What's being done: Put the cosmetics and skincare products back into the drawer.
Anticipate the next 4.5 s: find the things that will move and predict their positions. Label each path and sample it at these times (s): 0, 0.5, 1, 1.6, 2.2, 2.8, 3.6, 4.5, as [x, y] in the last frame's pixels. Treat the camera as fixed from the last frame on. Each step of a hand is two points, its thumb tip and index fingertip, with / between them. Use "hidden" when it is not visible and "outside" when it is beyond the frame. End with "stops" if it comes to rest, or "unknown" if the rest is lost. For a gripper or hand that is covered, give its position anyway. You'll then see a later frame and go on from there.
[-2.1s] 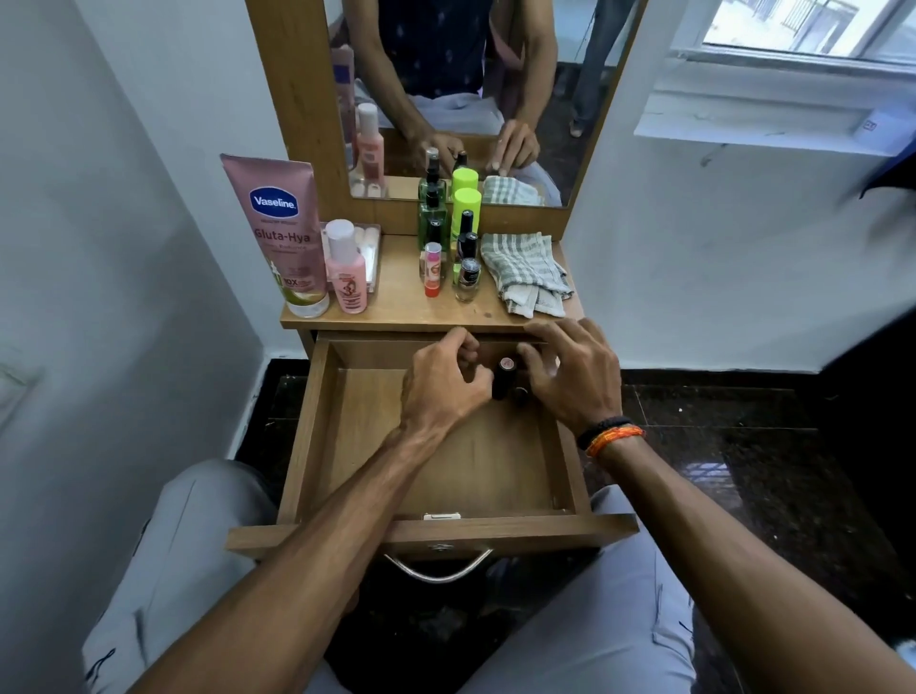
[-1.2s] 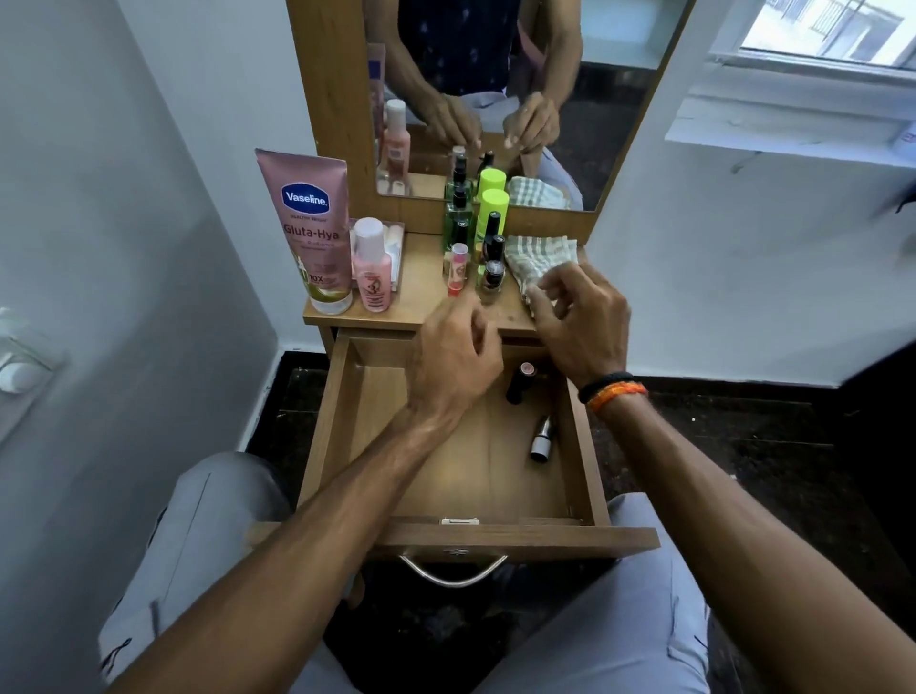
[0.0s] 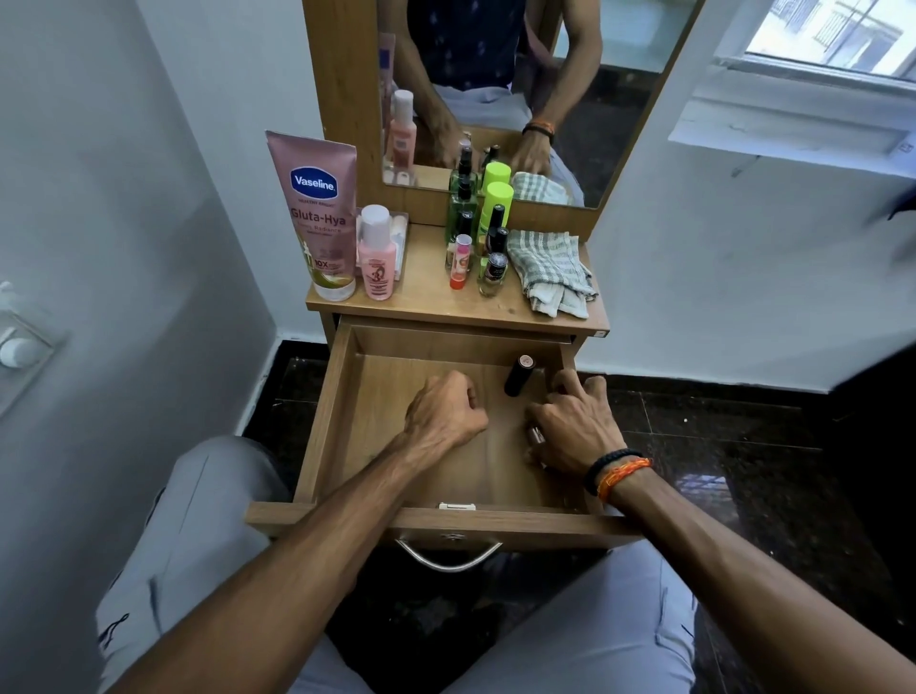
black and silver lipstick: [537, 435] [537, 400] [561, 380] [548, 379] stops
pink and red lip balm: [459, 262] [459, 262] [459, 262] [459, 262] [459, 262] [459, 262] [462, 246] [517, 394]
clear glitter nail polish: [492, 275] [492, 275] [492, 275] [492, 275] [492, 275] [492, 275] [494, 269] [554, 395]
left hand: [477, 412]/[477, 416] [478, 412]/[476, 413] [484, 414]/[482, 416] [493, 407]/[485, 409] [492, 404]/[485, 406] [486, 290]/[476, 294] [469, 250]/[462, 233] [525, 402]/[526, 385]
right hand: [530, 437]/[539, 422] [532, 416]/[536, 390] [537, 394]/[548, 369] [531, 387]/[541, 364] [544, 388]/[546, 351] [541, 290]/[542, 281] [488, 268]/[500, 252] [549, 397]/[547, 373]

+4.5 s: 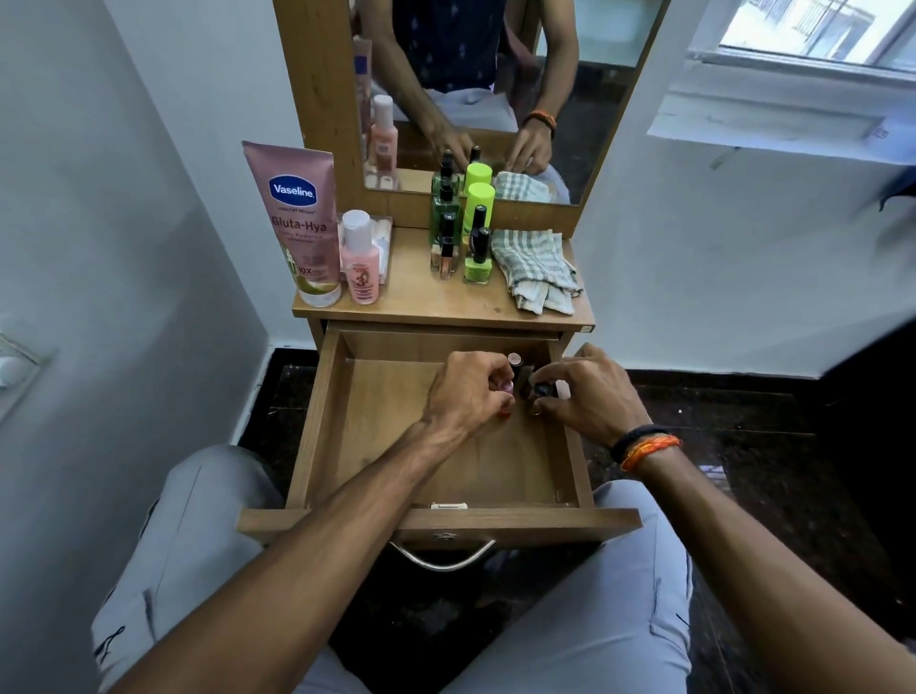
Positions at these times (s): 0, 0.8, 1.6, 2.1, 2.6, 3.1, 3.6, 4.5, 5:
peach nail polish: [445, 259] [445, 259] [445, 259] [445, 259] [446, 251] [445, 254] [492, 371] [511, 404] [511, 407]
lime green nail polish: [478, 260] [478, 260] [478, 260] [478, 260] [474, 255] [479, 261] [538, 373] [532, 415] [531, 413]
left hand: [514, 400]/[514, 383] [526, 386]/[521, 374] [525, 387]/[518, 369] [481, 304]/[476, 310] [461, 248]/[435, 237] [452, 254]/[442, 250] [498, 379]/[496, 365] [515, 410]/[518, 389] [516, 413]/[516, 391]
right hand: [538, 394]/[535, 370] [536, 399]/[537, 376] [537, 407]/[539, 369] [528, 297]/[532, 290] [472, 245]/[477, 226] [485, 241]/[486, 228] [545, 348]/[550, 330] [547, 407]/[543, 395] [536, 409]/[540, 388]

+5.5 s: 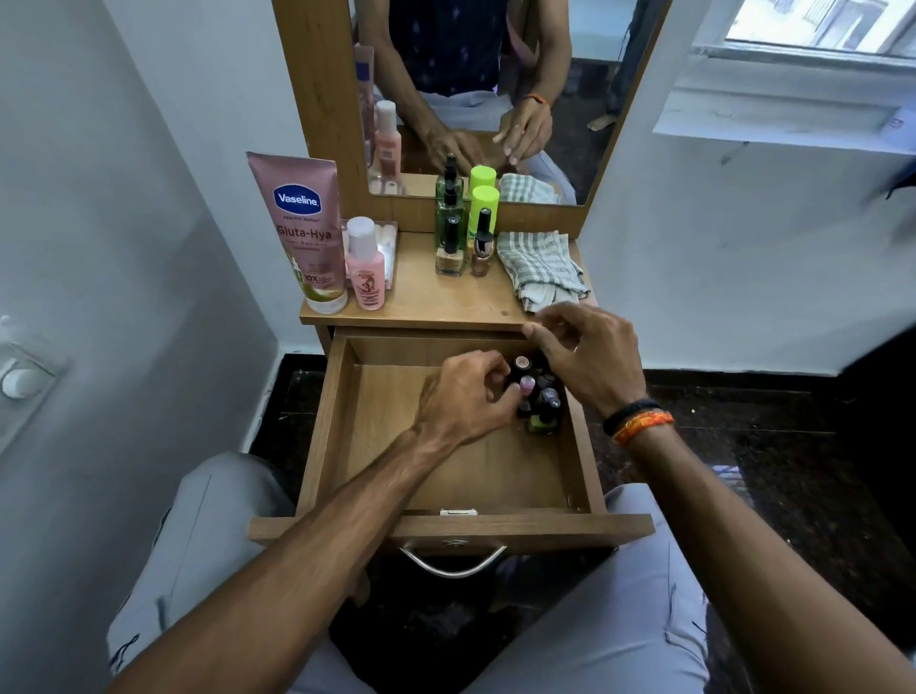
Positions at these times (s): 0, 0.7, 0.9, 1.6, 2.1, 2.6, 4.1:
beige nail polish: [449, 252] [451, 234] [452, 233] [493, 363] [515, 447] [528, 430] [524, 429]
brown nail polish: [482, 248] [480, 238] [480, 244] [553, 374] [567, 447] [564, 438] [552, 436]
dark blue nail polish: hidden hidden hidden [452, 245] [452, 245] [452, 245] [452, 226]
left hand: [520, 381]/[506, 377] [466, 243]/[449, 210] [459, 235]/[453, 219] [501, 343]/[490, 328] [525, 437]/[516, 423] [535, 424]/[525, 412] [460, 238]/[441, 215]
right hand: [527, 327]/[540, 320] [481, 251]/[479, 229] [484, 252]/[482, 234] [542, 367]/[547, 341] [558, 443]/[550, 419] [553, 437]/[545, 414] [490, 226]/[487, 197]

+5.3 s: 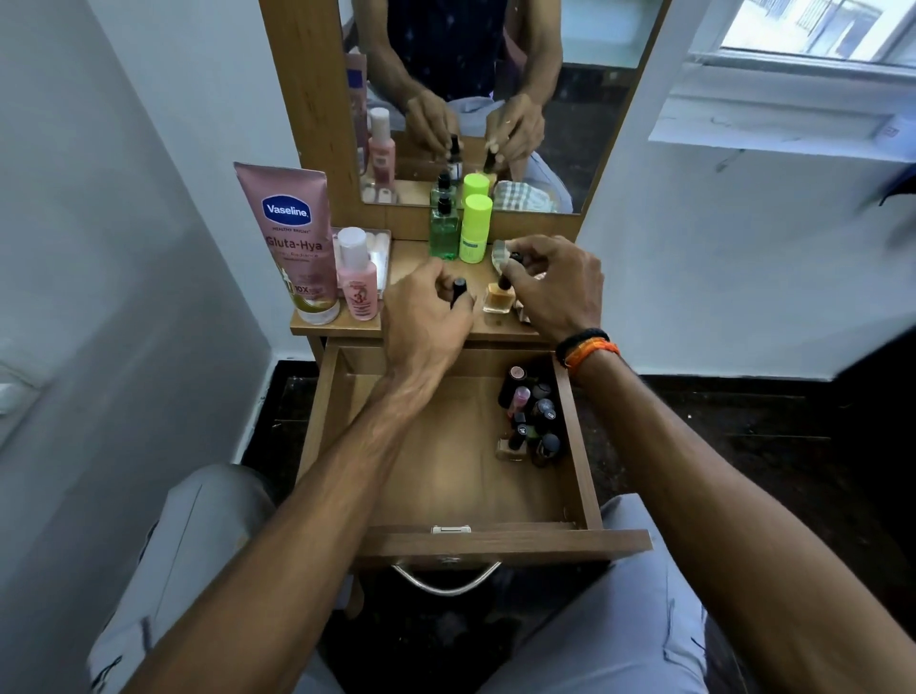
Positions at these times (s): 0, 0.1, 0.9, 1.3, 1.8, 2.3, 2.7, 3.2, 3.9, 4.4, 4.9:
dark blue nail polish: [458, 292] [463, 314] [506, 467] [514, 466] [521, 458] [518, 462] [513, 467] stops
yellow-orange nail polish: [501, 293] [509, 311] [546, 461] stops
clear green spray bottle: [445, 232] [445, 232] [445, 232] [445, 232] [445, 232] [445, 232] [445, 232] [445, 232] [448, 228] [448, 303] [452, 449]
neon yellow bottle: [475, 229] [475, 229] [475, 229] [475, 229] [475, 229] [475, 229] [475, 229] [475, 229] [479, 231] [493, 285] [518, 418]
left hand: [471, 291]/[456, 293] [477, 315]/[460, 316] [520, 467]/[507, 461] [527, 459]/[513, 455] [531, 460]/[518, 458] [529, 469]/[511, 450] [494, 339]/[488, 335] [444, 234]/[438, 184] [443, 234]/[447, 218] [457, 286]/[447, 260] [465, 436]/[459, 387]
right hand: [507, 257]/[508, 248] [517, 277]/[520, 269] [548, 454]/[550, 435] [546, 454]/[548, 440] [550, 457]/[552, 443] [535, 460]/[553, 442] [542, 325]/[543, 322] [483, 216]/[481, 190] [478, 225]/[494, 197] [490, 276]/[510, 258] [520, 412]/[532, 376]

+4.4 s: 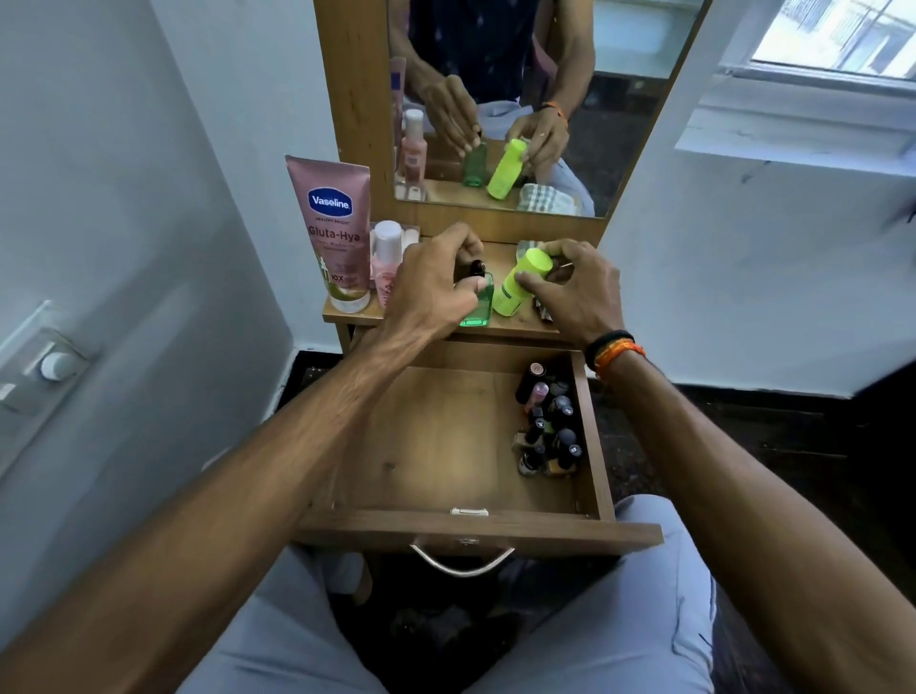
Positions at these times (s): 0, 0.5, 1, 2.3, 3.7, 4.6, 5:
clear green spray bottle: [477, 298] [474, 435] [509, 485] [539, 488] [517, 489] stops
neon yellow bottle: [521, 282] [542, 405] [569, 476] [572, 486] [552, 492] stops
pink bottle with white cap: [386, 263] [386, 263] [386, 263] [386, 263] [386, 263] [376, 267] [424, 301]
left hand: [485, 282]/[478, 256] [487, 424]/[483, 378] [522, 472]/[518, 431] [546, 470]/[545, 458] [460, 456]/[455, 437] [358, 288]/[326, 274] [405, 334]/[388, 322]
right hand: [517, 274]/[537, 258] [543, 403]/[555, 370] [563, 476]/[576, 444] [565, 487]/[573, 446] [488, 513]/[500, 462] [380, 240]/[393, 208] [443, 269]/[454, 247]

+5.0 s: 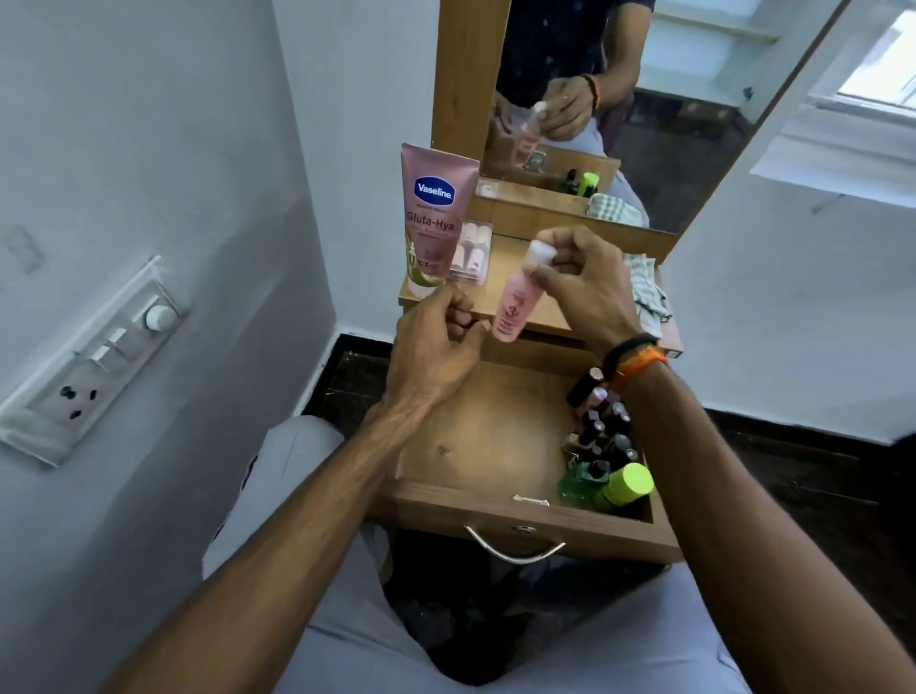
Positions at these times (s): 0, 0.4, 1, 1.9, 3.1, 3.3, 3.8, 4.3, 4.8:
pink bottle with white cap: [522, 292] [554, 403] [548, 414] [556, 425] stops
pink Vaseline lotion tube: [432, 220] [432, 220] [432, 220] [432, 220] [432, 220] [432, 220] [435, 222] [494, 330] [487, 444]
left hand: [486, 323]/[471, 310] [530, 392]/[530, 385] [532, 412]/[533, 395] [530, 422]/[530, 406] [488, 358]/[489, 358] [428, 279]/[426, 281] [416, 214]/[413, 205] [434, 264]/[423, 265] [443, 399]/[446, 369]
right hand: [532, 265]/[543, 245] [554, 369]/[555, 360] [543, 371]/[546, 371] [567, 370]/[561, 365] [528, 309]/[530, 307] [477, 284]/[481, 271] [439, 236]/[447, 231] [513, 331]/[507, 329] [497, 430]/[492, 429]

